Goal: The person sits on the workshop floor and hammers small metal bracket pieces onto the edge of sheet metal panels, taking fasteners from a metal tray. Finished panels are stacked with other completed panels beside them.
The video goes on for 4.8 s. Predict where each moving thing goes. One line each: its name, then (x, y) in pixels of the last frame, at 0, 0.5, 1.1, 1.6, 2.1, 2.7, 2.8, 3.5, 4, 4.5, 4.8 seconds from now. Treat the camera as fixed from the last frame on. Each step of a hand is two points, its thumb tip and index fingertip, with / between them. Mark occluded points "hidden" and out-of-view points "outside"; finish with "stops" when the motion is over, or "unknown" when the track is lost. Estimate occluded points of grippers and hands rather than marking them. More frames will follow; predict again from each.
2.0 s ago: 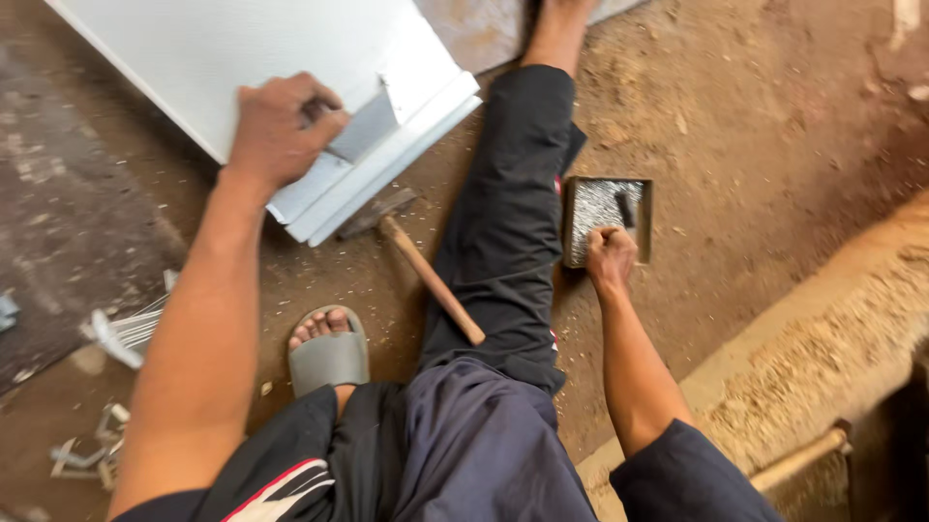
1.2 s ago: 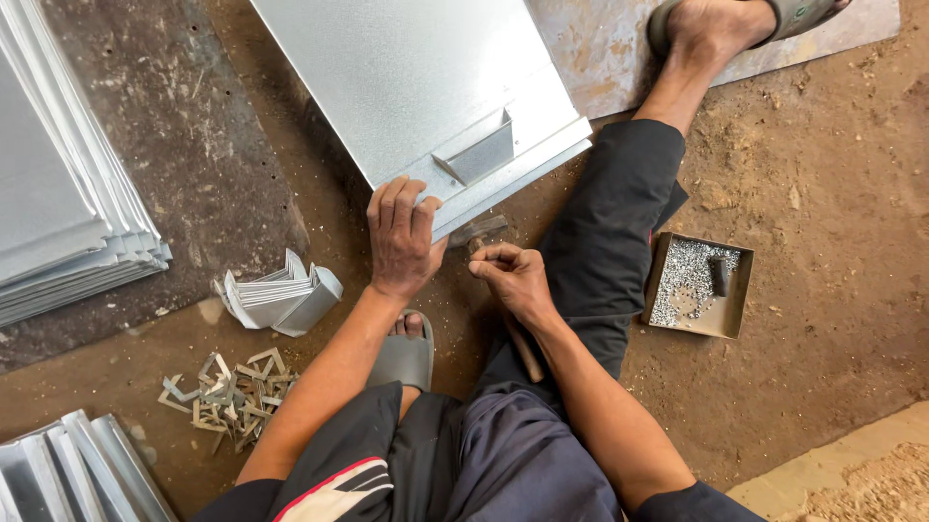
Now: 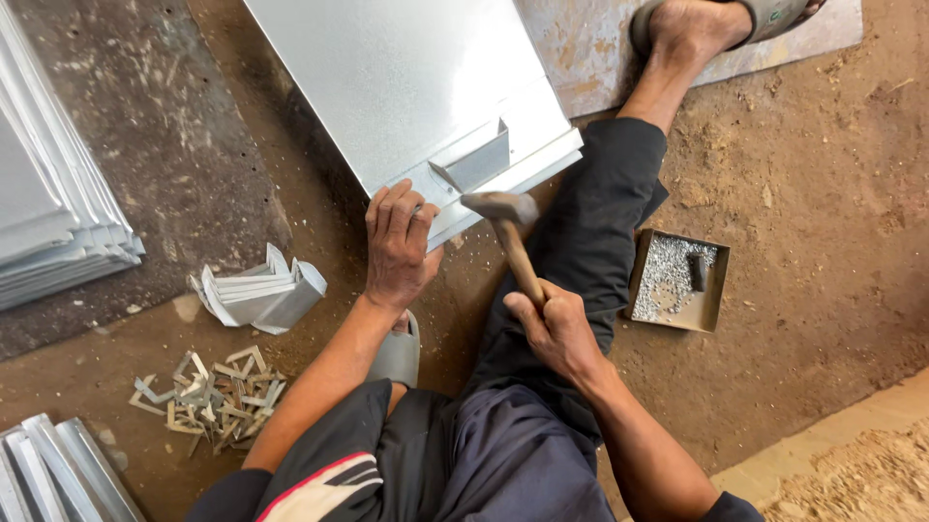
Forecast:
wooden-handled hammer: (518, 258) (482, 224) (474, 223) (514, 251) (468, 223) (541, 295) (465, 222) (479, 289) (474, 257) stops
sheet metal panel with bracket: (411, 80) (424, 90) (420, 92) (420, 89) (408, 72) (419, 78) (405, 66) (401, 56) outside outside outside
left hand: (437, 231)/(435, 207) (438, 231)/(431, 205) (431, 239)/(426, 208) (426, 233)/(424, 204) (418, 230)/(419, 204) (422, 229)/(419, 201) (421, 234)/(419, 203) (491, 202)/(508, 147) outside outside outside
right hand: (510, 298)/(523, 307) (495, 251)/(507, 276) (480, 258)/(494, 275) (509, 268)/(501, 291) (478, 252)/(486, 267) (517, 287)/(510, 283) (466, 258)/(485, 278) (460, 299)/(472, 316) (470, 273)/(473, 288) (471, 263)/(474, 272) (476, 267)/(477, 279)

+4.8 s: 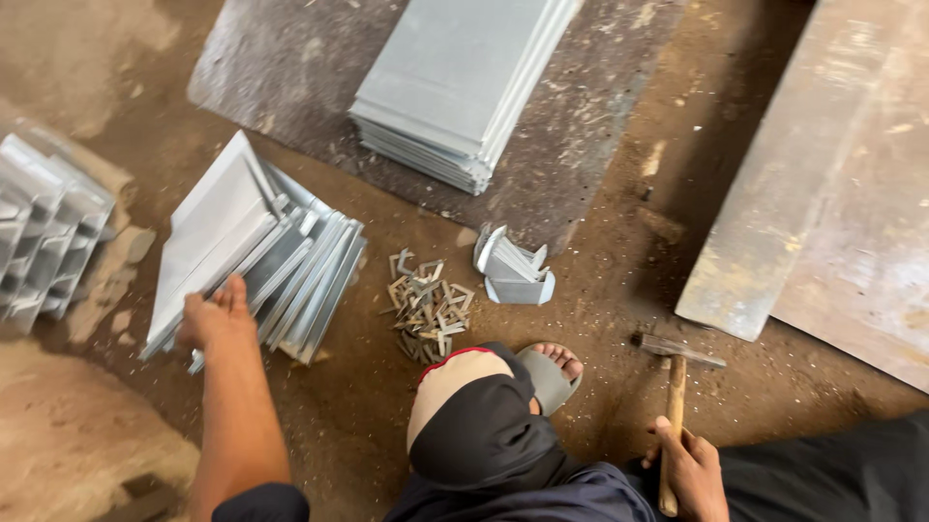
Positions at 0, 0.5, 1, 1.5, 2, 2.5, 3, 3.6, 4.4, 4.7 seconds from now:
wooden-handled hammer: (675, 406) (677, 416) (676, 419) (676, 413) (674, 439) stops
sheet metal panel with bracket: (211, 232) (217, 202) (217, 202) (217, 202) (217, 202) (217, 202) (217, 202) hidden hidden hidden
sheet metal panel with folded edge: (457, 51) (462, 46) (451, 63) outside (619, 76) (785, 242) stops
small folded metal bracket: (520, 291) (520, 291) (520, 291) (520, 291) (520, 291) (520, 291) (520, 291) (533, 311) (723, 307) (726, 313)
left hand: (191, 285)/(203, 292) (434, 151)/(443, 133) (439, 139)/(441, 144) outside (556, 101)/(566, 75) (622, 305)/(624, 302) (524, 287)/(519, 273) (519, 322)/(524, 304) (725, 307)/(730, 300) (726, 307)/(729, 303)
right hand: (662, 423)/(651, 433) (665, 433)/(651, 443) (667, 442)/(653, 455) (662, 430)/(655, 444) (710, 423)/(731, 413) (773, 392)/(747, 396) (666, 433)/(690, 435) outside outside outside

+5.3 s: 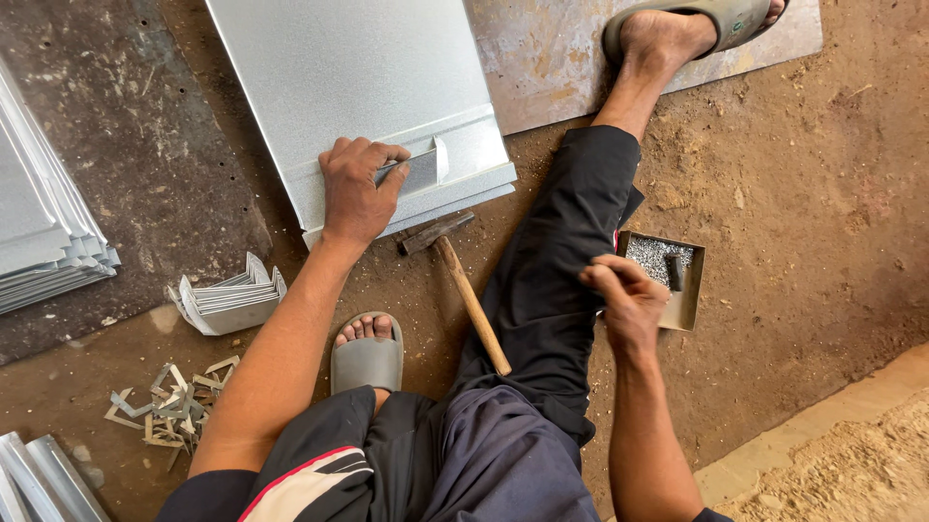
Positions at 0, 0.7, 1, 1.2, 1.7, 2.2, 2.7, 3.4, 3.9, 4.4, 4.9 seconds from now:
wooden-handled hammer: (466, 291) (466, 291) (466, 291) (466, 291) (466, 291) (466, 291) (461, 284) (490, 233) (486, 241) (482, 222) (469, 229)
sheet metal panel with folded edge: (360, 84) (360, 84) (360, 84) (360, 84) (326, 65) (354, 97) (345, 106) (338, 105) (338, 115) (336, 104) (332, 112)
left hand: (406, 166)/(404, 159) (452, 226)/(441, 199) (441, 221)/(417, 152) (442, 222)/(417, 153) (389, 193)/(402, 144) (422, 206)/(404, 133) (410, 222)/(408, 155) (447, 224)/(405, 160) (445, 220)/(406, 159) stops
right hand: (597, 270)/(597, 261) (470, 254)/(468, 253) (470, 258)/(468, 257) (471, 255)/(470, 254) (461, 218)/(464, 205) (448, 208)/(451, 201) (445, 288)/(464, 280) (494, 265)/(498, 297) (489, 265)/(491, 291) (492, 262)/(491, 297) (482, 266)/(490, 291)

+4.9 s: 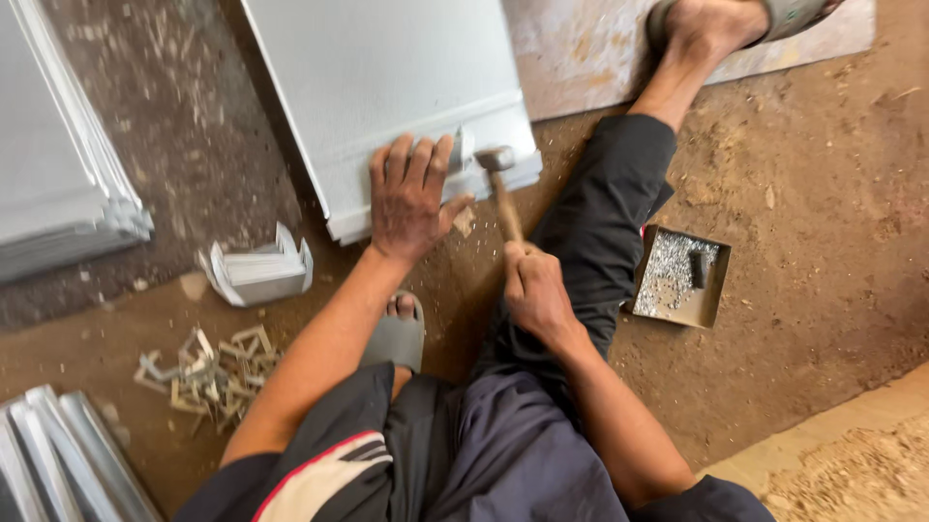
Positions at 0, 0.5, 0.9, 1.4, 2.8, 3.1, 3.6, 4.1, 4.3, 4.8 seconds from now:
wooden-handled hammer: (507, 213) (519, 224) (512, 207) (530, 229) (518, 225) (505, 214) (514, 221) (520, 219) (522, 217) (520, 210)
sheet metal panel with folded edge: (388, 84) (391, 91) (379, 67) (386, 81) (383, 68) (385, 74) (389, 90) (388, 89) (385, 84) (388, 74)
left hand: (471, 202)/(444, 138) (469, 200)/(443, 136) (469, 203)/(446, 140) (473, 203)/(445, 139) (471, 205)/(445, 138) (468, 205)/(446, 137) (468, 204)/(444, 138) (468, 203)/(445, 137) (467, 208)/(445, 143) (455, 211)/(429, 145)
right hand: (515, 251)/(520, 277) (513, 251)/(517, 273) (526, 240)/(523, 277) (513, 255)/(508, 272) (522, 254)/(519, 287) (512, 243)/(511, 277) (510, 246)/(515, 277) (515, 244)/(522, 267) (519, 244)/(523, 265) (532, 211)/(519, 254)

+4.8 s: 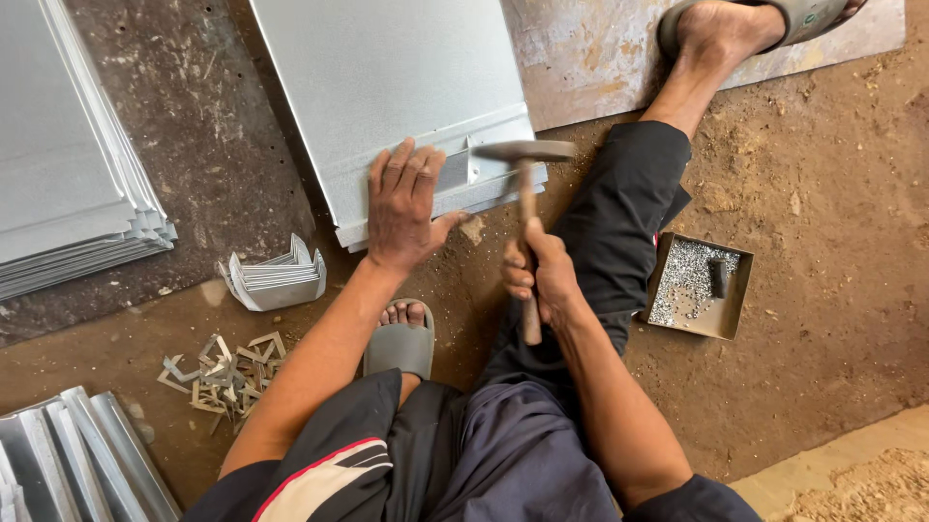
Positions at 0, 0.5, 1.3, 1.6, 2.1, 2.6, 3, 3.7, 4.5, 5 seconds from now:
wooden-handled hammer: (527, 218) (535, 290) (503, 291) (503, 291) (503, 291) (503, 291) (533, 308) (522, 213) (549, 205) (566, 248)
sheet metal panel with folded edge: (395, 87) (395, 114) (395, 114) (395, 114) (384, 77) (394, 84) (380, 87) (385, 101) (377, 86) (386, 98)
small folded metal bracket: (451, 168) (445, 168) (445, 168) (445, 168) (448, 164) (448, 147) (453, 172) stops
left hand: (463, 219)/(436, 155) (461, 216)/(436, 153) (460, 218)/(434, 152) (468, 229)/(447, 153) (444, 206)/(448, 145) (442, 191)/(443, 115) (450, 213)/(451, 158) (479, 219)/(450, 157) stops
right hand: (540, 218)/(527, 262) (514, 305)/(539, 333) (667, 286)/(671, 285) (697, 285)/(700, 280) (477, 247)/(479, 241) (497, 207)/(509, 199) (517, 335)/(535, 334) (519, 236)/(527, 267) (543, 251)/(526, 275) (524, 257)/(520, 276)

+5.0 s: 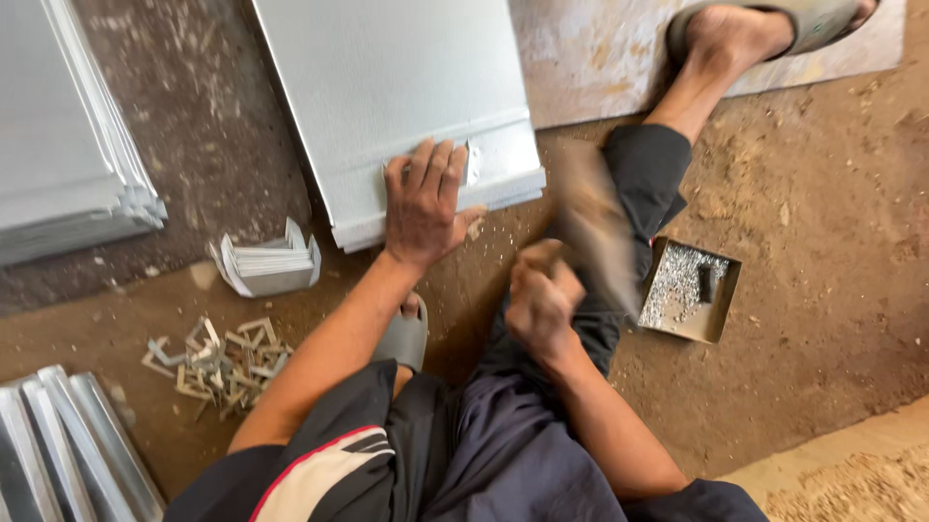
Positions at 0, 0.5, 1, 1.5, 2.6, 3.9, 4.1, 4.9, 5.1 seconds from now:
wooden-handled hammer: (573, 249) (521, 207) (525, 211) (536, 212) (559, 274) (501, 289) stops
sheet metal panel with folded edge: (399, 87) (395, 69) (399, 85) (394, 81) (400, 77) (436, 80) (447, 81) (471, 61) (451, 77)
small folded metal bracket: (459, 165) (463, 160) (463, 165) (463, 164) (463, 164) (466, 157) (477, 148) (498, 107) (488, 147)
left hand: (482, 212)/(458, 148) (482, 219)/(460, 152) (484, 216)/(460, 146) (483, 213)/(463, 147) (474, 219)/(462, 150) (437, 224)/(417, 186) (444, 212)/(425, 190) (449, 202)/(427, 165) (452, 208)/(443, 188)
right hand: (531, 256)/(524, 274) (517, 237)/(515, 260) (524, 234)/(521, 269) (528, 229)/(525, 264) (542, 290)/(557, 329) (686, 293)/(684, 297) (658, 272)/(659, 264) (479, 194)/(486, 177) (499, 211)/(509, 185)

